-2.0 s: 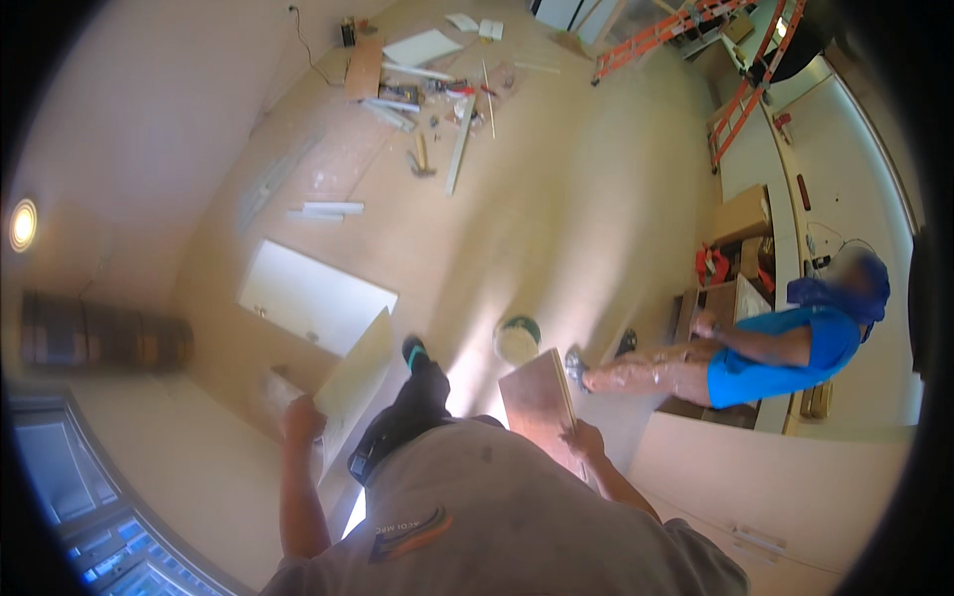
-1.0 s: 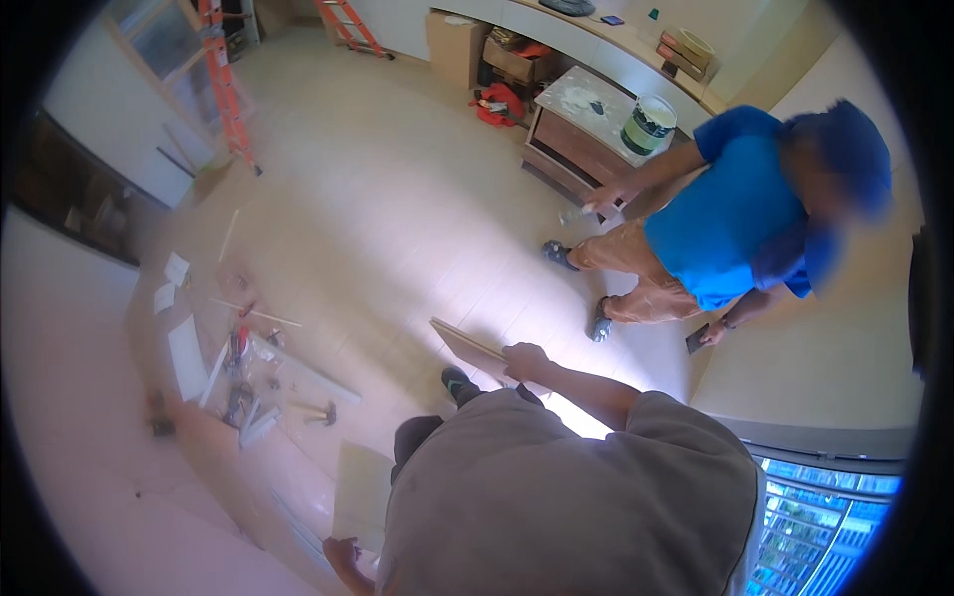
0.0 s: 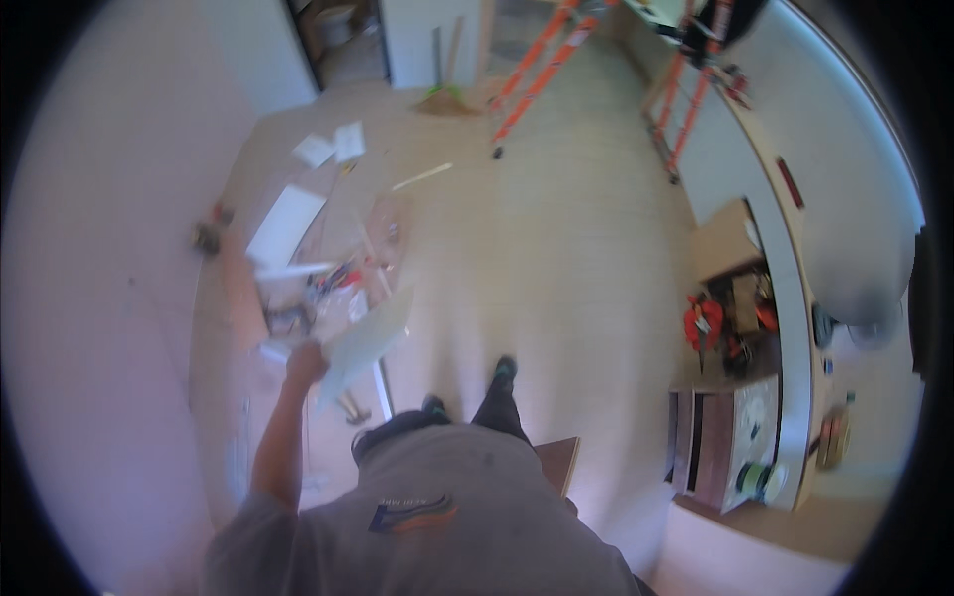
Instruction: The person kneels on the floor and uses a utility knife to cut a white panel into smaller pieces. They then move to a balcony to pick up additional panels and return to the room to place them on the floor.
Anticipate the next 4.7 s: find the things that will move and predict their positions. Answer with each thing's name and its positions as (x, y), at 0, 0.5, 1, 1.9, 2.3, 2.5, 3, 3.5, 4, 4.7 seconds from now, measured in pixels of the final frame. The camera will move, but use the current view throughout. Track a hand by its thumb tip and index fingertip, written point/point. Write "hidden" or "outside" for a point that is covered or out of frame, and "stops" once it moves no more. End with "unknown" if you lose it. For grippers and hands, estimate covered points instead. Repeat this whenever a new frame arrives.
thin white laminate sheet: (365, 341) (373, 314) (384, 313) (433, 309) (537, 321) (565, 314) (533, 367) (454, 455) (422, 494) (367, 471)
reddish-brown plywood board: (556, 463) (594, 336) (548, 221) (424, 159) (422, 153) (422, 162) (376, 220) (318, 354) (333, 384) (347, 388)
left hand: (321, 364)/(316, 360) (346, 345)/(342, 342) (370, 327)/(368, 329) (472, 317)/(469, 320) (563, 319)/(563, 326) (595, 323)/(598, 327) (576, 379)/(573, 389) (514, 463)/(517, 475) (465, 512)/(467, 523) (375, 494)/(373, 501)
right hand: (550, 499)/(560, 498) (612, 378)/(620, 375) (596, 243)/(601, 237) (455, 140)/(450, 136) (437, 143)/(431, 141) (432, 152)/(428, 148) (383, 200)/(379, 197) (325, 321)/(325, 316) (363, 371)/(365, 370) (374, 381)/(383, 384)

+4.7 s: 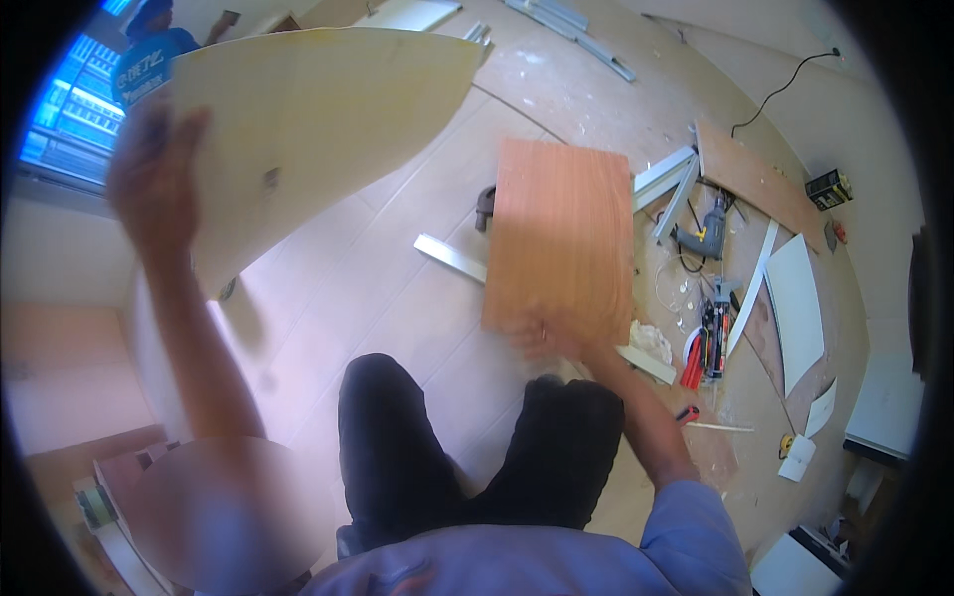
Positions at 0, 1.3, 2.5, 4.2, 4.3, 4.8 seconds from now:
thin white laminate sheet: (298, 134) (573, 239) (564, 265) (559, 278) stops
left hand: (196, 118)/(185, 102) (475, 225)/(479, 214) (486, 246)/(482, 239) (485, 253)/(482, 249) stops
right hand: (534, 299)/(516, 306) (665, 260)/(678, 215) (633, 254)/(634, 245) (630, 260)/(631, 249) (629, 260)/(630, 250) (630, 252)/(631, 243)

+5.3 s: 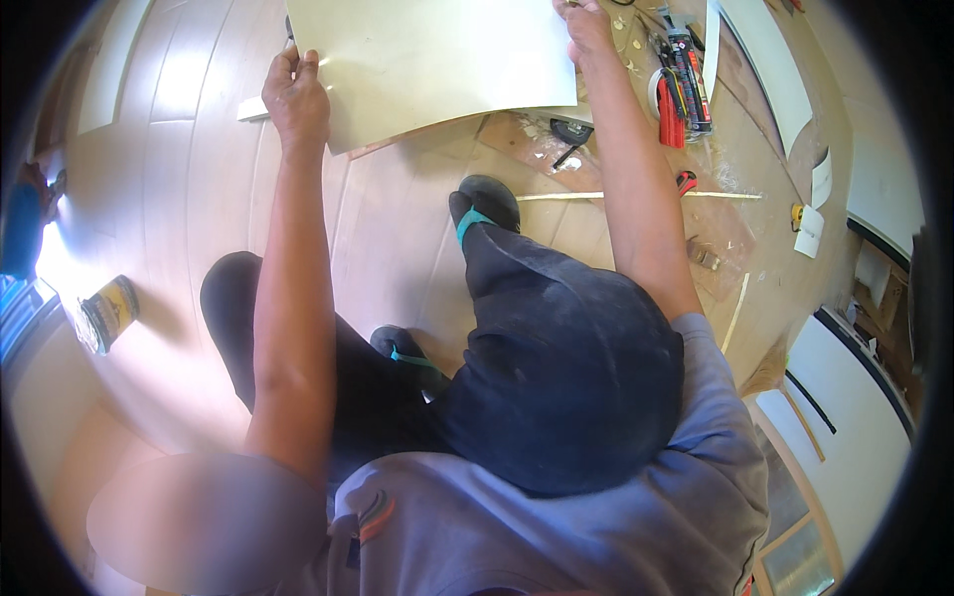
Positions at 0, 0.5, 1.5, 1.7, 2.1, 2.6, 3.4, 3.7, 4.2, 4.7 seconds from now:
thin white laminate sheet: (435, 52) (415, 49) (420, 58) (423, 60) (425, 62) (428, 65) stops
left hand: (311, 53)/(308, 50) (296, 70)/(297, 67) (310, 75)/(309, 72) (309, 77)/(307, 76) (309, 76)/(309, 75) (312, 75)/(310, 75) (316, 75)/(311, 74) (316, 78)/(316, 74) stops
right hand: (547, 0)/outside outside outside outside outside outside stops

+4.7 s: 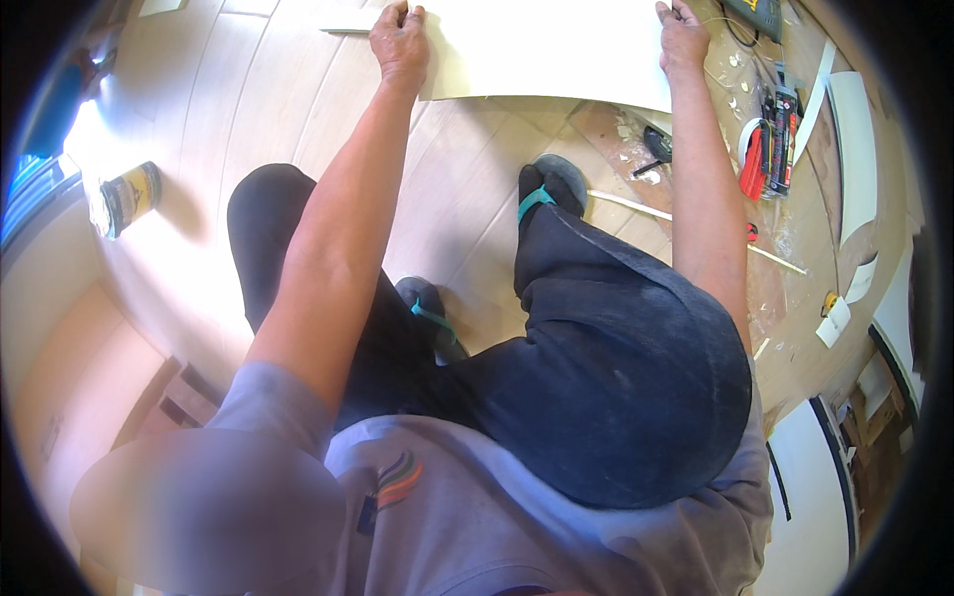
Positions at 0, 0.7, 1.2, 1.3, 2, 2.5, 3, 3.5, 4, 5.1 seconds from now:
thin white laminate sheet: (540, 36) (537, 29) (539, 26) (538, 24) (533, 23) outside outside outside outside (548, 10)
left hand: (417, 9)/(419, 4) (491, 97)/(488, 81) (499, 91)/(497, 84) (537, 94)/(537, 85) (629, 102)/(626, 91) (621, 103)/(617, 90) (477, 16)/outside (415, 17)/(398, 20) (410, 13)/outside (505, 29)/(484, 29)
right hand: (657, 4)/outside (655, 3)/outside (651, 0)/outside outside outside outside outside outside stops

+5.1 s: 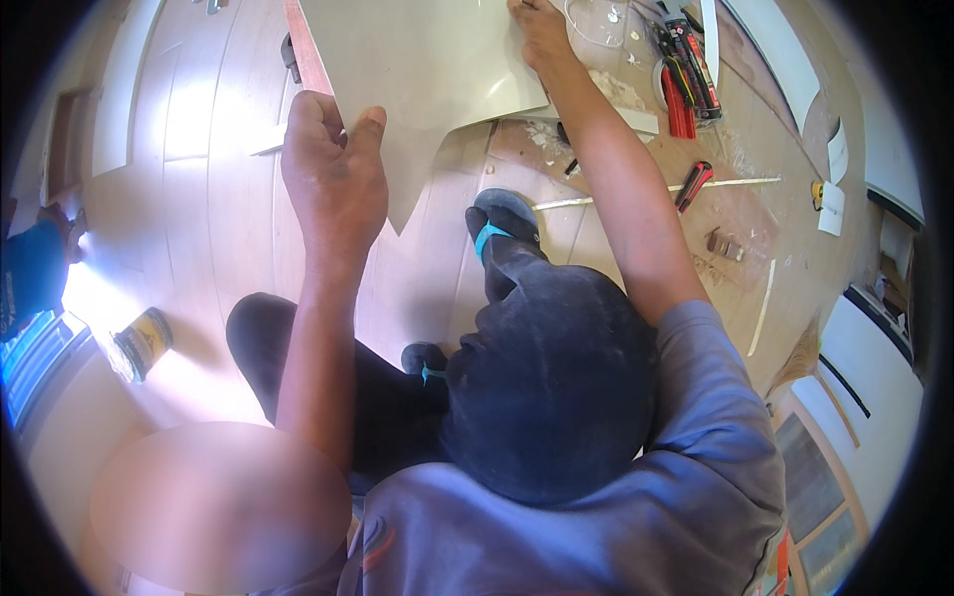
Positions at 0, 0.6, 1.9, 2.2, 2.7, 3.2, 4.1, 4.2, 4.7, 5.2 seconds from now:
thin white laminate sheet: (417, 67) (439, 64) (653, 38) (476, 44) (383, 50) (392, 71) (395, 83) stops
left hand: (370, 117)/(354, 127) (407, 124)/(378, 136) (706, 177)/(717, 166) unknown
right hand: (507, 1)/outside outside (563, 7)/outside (620, 15)/(577, 1) (514, 79)/(518, 55) (512, 83)/(515, 71) (508, 90)/(523, 82) stops

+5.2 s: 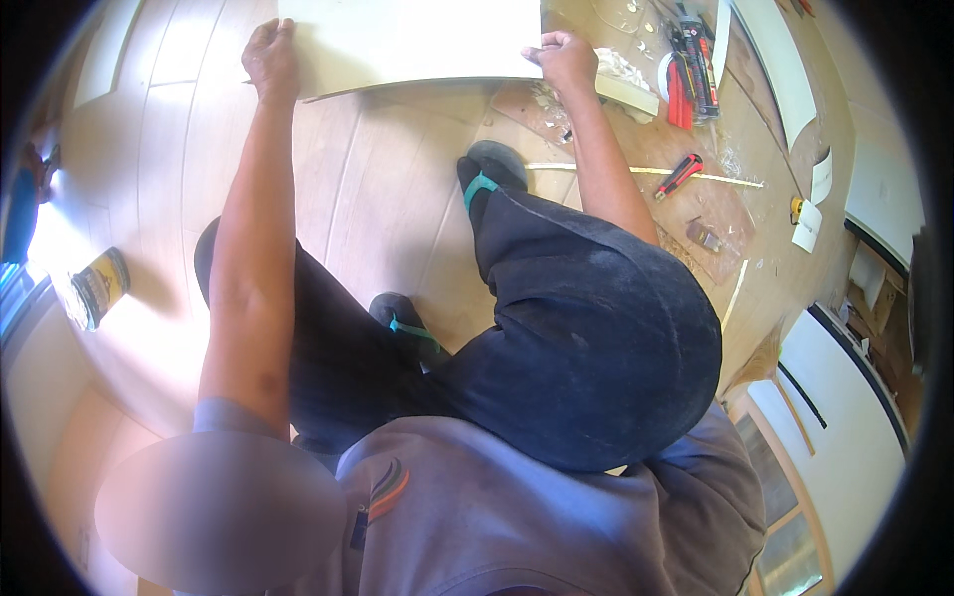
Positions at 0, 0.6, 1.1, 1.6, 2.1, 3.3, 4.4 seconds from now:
left hand: (288, 21)/(284, 23) (291, 21)/(286, 23) (291, 24)/(292, 22) (296, 29)/(291, 27) (302, 30)/(294, 31) stops

